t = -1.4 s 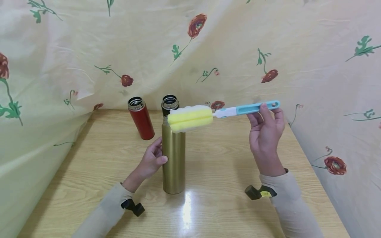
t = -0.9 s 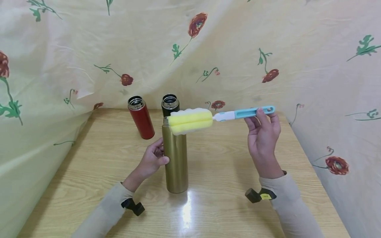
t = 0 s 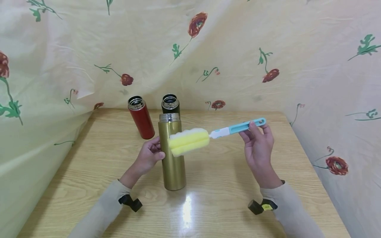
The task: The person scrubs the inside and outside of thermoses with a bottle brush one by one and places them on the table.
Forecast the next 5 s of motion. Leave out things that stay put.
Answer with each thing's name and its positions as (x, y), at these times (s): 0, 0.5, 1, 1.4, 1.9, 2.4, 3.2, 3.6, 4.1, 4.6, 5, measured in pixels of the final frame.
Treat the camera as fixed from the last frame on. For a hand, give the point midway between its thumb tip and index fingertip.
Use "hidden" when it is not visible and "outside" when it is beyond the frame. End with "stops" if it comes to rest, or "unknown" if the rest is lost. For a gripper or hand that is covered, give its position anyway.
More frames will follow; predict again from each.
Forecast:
yellow sponge bottle brush with blue handle: (217, 134) (213, 158) (212, 171) (214, 165) (217, 141) (216, 124) (215, 121) (215, 137) (213, 158) (214, 164) (214, 164)
right hand: (259, 122) (252, 140) (251, 150) (252, 145) (259, 125) (259, 112) (259, 110) (256, 123) (253, 140) stops

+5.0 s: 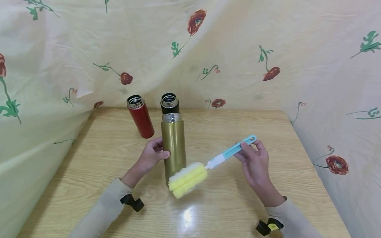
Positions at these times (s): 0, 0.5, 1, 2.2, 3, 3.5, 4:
yellow sponge bottle brush with blue handle: (213, 163) (215, 162) (215, 161) (216, 152) (213, 130) (211, 115) (212, 127)
right hand: (251, 142) (252, 141) (252, 140) (254, 133) (254, 115) (254, 105) (254, 116)

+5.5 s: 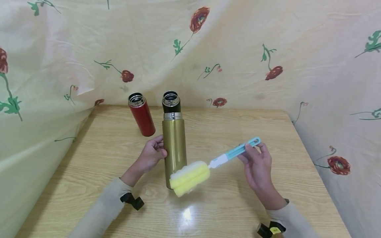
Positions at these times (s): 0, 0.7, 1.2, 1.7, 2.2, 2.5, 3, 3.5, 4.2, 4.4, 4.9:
yellow sponge bottle brush with blue handle: (215, 163) (217, 137) (215, 120) (215, 121) (215, 121) (215, 122) (217, 124) (218, 136) (214, 160) (214, 171) (213, 170)
left hand: (176, 143) (178, 146) (178, 145) (178, 149) (181, 149) (179, 152) (179, 145) stops
right hand: (255, 144) (259, 123) (259, 110) (259, 112) (259, 113) (258, 114) (260, 116) (259, 126) (253, 144) (251, 150) (252, 148)

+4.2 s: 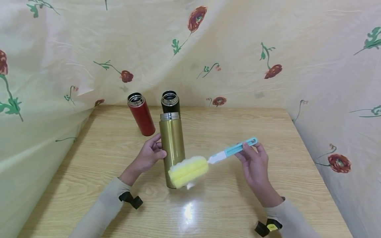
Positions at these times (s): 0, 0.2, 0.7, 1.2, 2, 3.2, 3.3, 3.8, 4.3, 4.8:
gold thermos: (173, 151) (173, 150) (173, 150) (171, 155) (171, 152) (163, 132) (164, 132) (162, 131) stops
yellow sponge bottle brush with blue handle: (214, 159) (214, 170) (213, 169) (213, 154) (214, 126) (214, 160) (214, 164) (210, 166) (211, 166) (209, 162)
left hand: (177, 141) (176, 141) (176, 143) (174, 146) (172, 142) (163, 126) (163, 126) (162, 125) (161, 124) (160, 122)
right hand: (252, 143) (251, 149) (251, 147) (254, 136) (258, 114) (260, 140) (259, 144) (252, 151) (255, 150) (252, 148)

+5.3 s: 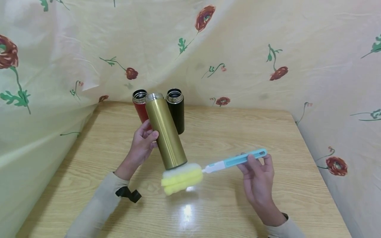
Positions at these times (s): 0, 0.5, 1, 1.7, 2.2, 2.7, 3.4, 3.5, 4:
gold thermos: (166, 131) (165, 131) (166, 132) (156, 130) (135, 124) (122, 116) (119, 108) (120, 108) (120, 111)
yellow sponge bottle brush with blue handle: (214, 167) (213, 166) (212, 165) (225, 160) (241, 151) (253, 145) (258, 144) stops
left hand: (165, 123) (165, 123) (166, 125) (157, 125) (138, 125) (127, 118) (124, 108) stops
right hand: (258, 154) (256, 154) (255, 152) (272, 148) (291, 143) (301, 139) (305, 138) stops

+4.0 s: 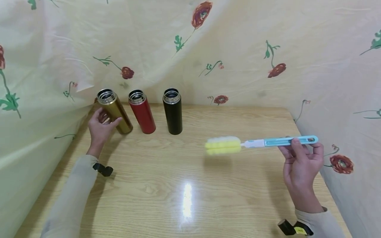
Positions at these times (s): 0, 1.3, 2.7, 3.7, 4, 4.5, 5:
yellow sponge bottle brush with blue handle: (259, 143) (264, 144) (266, 144) (267, 143) (269, 143) (274, 136) (279, 123)
red thermos: (142, 112) (142, 112) (142, 112) (144, 111) (142, 114) (142, 119) (147, 128)
left hand: (120, 112) (117, 115) (145, 115) (146, 113) (145, 113) (146, 121) (151, 130)
right hand: (306, 138) (312, 139) (314, 140) (315, 140) (317, 138) (326, 131) (336, 114)

